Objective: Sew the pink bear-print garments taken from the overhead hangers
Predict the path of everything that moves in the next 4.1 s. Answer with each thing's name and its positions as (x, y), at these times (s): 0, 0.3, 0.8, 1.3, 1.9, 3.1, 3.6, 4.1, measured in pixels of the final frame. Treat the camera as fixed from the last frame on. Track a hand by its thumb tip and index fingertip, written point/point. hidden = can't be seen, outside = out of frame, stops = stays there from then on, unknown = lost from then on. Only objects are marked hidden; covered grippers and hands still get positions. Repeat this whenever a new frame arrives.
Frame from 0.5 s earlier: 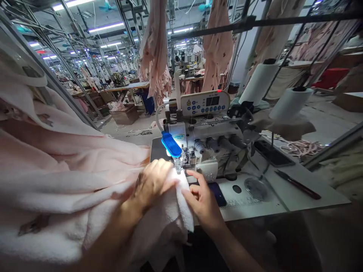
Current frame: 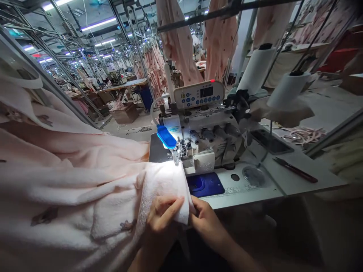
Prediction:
pink bear-print garment: (91, 204) (88, 209) (86, 211) (91, 207) (99, 195) (15, 242) outside outside
left hand: (178, 209)/(183, 197) (178, 221)/(184, 215) (180, 223)/(187, 216) (178, 209)/(180, 192) (164, 177)/(174, 162) (114, 174)/(114, 156) unknown
right hand: (179, 204)/(179, 209) (186, 223)/(198, 236) (198, 215)/(190, 209) (193, 202)/(186, 204) (186, 172)/(181, 170) unknown

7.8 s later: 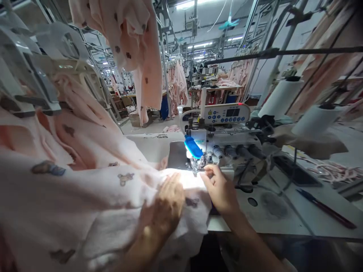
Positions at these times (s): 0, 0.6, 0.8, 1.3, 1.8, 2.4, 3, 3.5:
pink bear-print garment: (102, 212) (111, 199) (112, 198) (117, 190) (124, 200) (124, 204) (128, 196) (128, 190)
left hand: (181, 190)/(186, 181) (184, 169)/(180, 175) (185, 173)/(181, 180) (192, 177)/(190, 172) (195, 218)/(203, 211) (197, 229)/(205, 224) (187, 205)/(199, 195) (181, 182)/(192, 170)
right hand: (203, 175)/(204, 171) (197, 182)/(200, 183) (199, 190)/(201, 187) (199, 189)/(199, 177) (200, 211)/(204, 221) (213, 232)/(205, 217) (211, 209)/(205, 209) (204, 180)/(199, 177)

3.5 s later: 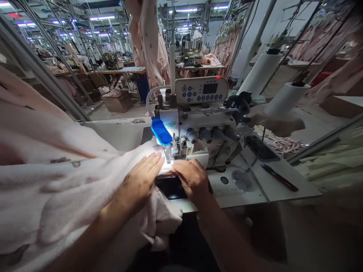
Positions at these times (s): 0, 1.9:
pink bear-print garment: (68, 196) outside
right hand: (175, 168)/(170, 166) (62, 213)/(59, 199)

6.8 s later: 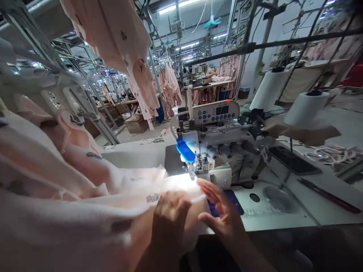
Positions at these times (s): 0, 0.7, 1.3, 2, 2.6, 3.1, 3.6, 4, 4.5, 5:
pink bear-print garment: (91, 219) (109, 216) (105, 216) (104, 220) (107, 221) (114, 208) (112, 202) (100, 200) (122, 209) (100, 198)
left hand: (181, 198)/(186, 196) (184, 178)/(182, 185) (196, 216)/(203, 208) (200, 241)/(209, 230) (187, 218)/(199, 203) (181, 191)/(194, 176) (181, 163)/(185, 165) (173, 157)/(175, 154) unknown
right hand: (199, 209)/(200, 185) (198, 193)/(197, 188) (205, 206)/(205, 192) (216, 242)/(205, 233) (216, 217)/(206, 219) (204, 189)/(199, 185) (203, 206)/(199, 201) (216, 210)/(212, 202) unknown

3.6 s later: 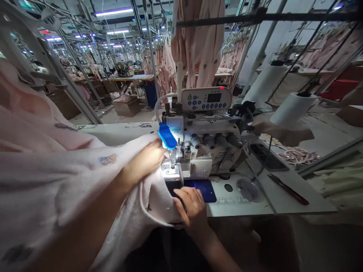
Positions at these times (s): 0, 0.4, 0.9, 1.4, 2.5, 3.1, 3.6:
pink bear-print garment: (85, 185) (70, 182) (97, 193) (69, 181) outside stops
left hand: (163, 151)/(167, 153) (156, 144)/(158, 141) unknown
right hand: (178, 194)/(175, 189) (190, 199)/(187, 191) unknown

